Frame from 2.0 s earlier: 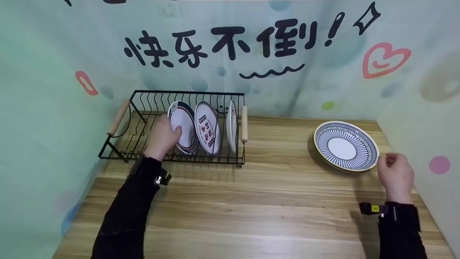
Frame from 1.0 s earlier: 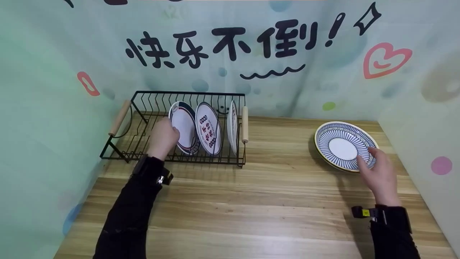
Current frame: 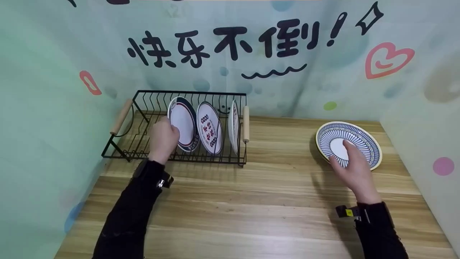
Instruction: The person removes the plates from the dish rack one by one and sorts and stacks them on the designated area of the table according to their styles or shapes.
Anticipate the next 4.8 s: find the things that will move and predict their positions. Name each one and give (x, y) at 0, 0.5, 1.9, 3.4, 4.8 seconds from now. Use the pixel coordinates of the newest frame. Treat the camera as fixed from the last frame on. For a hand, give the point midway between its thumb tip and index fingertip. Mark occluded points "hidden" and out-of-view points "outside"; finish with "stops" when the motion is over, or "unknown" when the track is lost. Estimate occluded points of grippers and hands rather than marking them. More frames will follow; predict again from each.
white plate with dark green rim and red ring: (183, 124) (177, 117) (168, 95) (208, 105) (251, 137)
left hand: (170, 121) (164, 116) (153, 104) (189, 115) (227, 139)
right hand: (336, 145) (327, 144) (319, 141) (304, 136) (294, 136)

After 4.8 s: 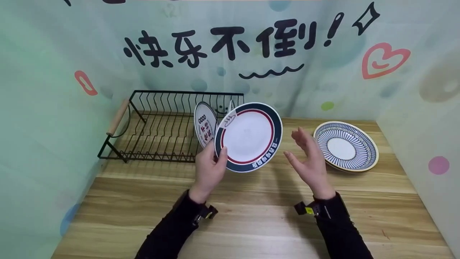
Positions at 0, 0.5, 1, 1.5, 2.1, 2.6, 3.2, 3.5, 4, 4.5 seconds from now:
white plate with dark green rim and red ring: (249, 137) (254, 142) (260, 148) (261, 150) (270, 146) (280, 141) (285, 138) (285, 137) (285, 140) (284, 142)
left hand: (225, 139) (230, 144) (235, 147) (236, 147) (236, 143) (224, 136) (207, 128) (203, 127) (196, 125) (195, 125)
right hand: (291, 136) (289, 137) (288, 140) (289, 142) (298, 138) (307, 135) (310, 135) (311, 135) (309, 137) (307, 141)

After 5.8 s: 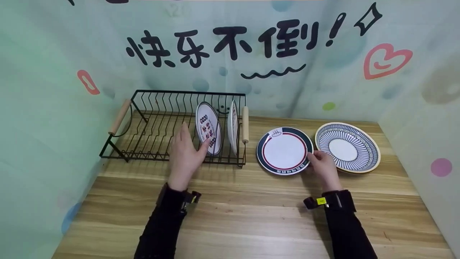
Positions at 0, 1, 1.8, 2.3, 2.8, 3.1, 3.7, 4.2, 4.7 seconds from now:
right hand: (307, 150) (304, 149) (306, 148) (308, 145) (305, 141) (304, 139) (301, 139) (299, 139) (297, 141)

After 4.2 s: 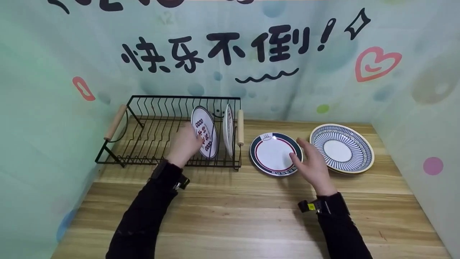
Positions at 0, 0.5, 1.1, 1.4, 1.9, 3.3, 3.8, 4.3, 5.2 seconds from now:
white plate with red Chinese characters: (204, 132) (204, 132) (203, 130) (202, 128) (196, 121) (193, 108) (202, 112) (215, 118) (241, 134)
left hand: (194, 129) (195, 130) (194, 128) (192, 126) (185, 121) (177, 120) (185, 124) (197, 128) (218, 138)

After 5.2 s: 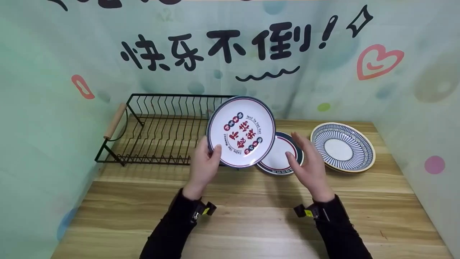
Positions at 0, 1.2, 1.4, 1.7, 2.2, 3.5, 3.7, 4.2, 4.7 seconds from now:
white plate with red Chinese characters: (241, 132) (263, 149) (263, 150) (263, 150) (267, 148) (281, 141) (282, 141) (282, 143) (282, 146)
left hand: (219, 137) (238, 148) (238, 148) (238, 148) (240, 146) (220, 134) stops
right hand: (289, 138) (289, 141) (289, 142) (289, 142) (293, 141) (307, 137) (307, 138) stops

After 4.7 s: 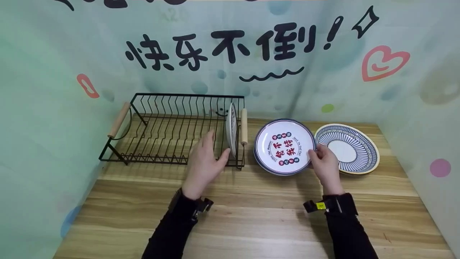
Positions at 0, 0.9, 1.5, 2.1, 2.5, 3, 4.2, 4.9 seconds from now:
left hand: (219, 134) (222, 134) (222, 135) (223, 135) (226, 135) (228, 128) (230, 122) (231, 127)
right hand: (310, 143) (310, 146) (310, 148) (307, 151) (307, 151) (306, 153) (301, 147) (296, 143)

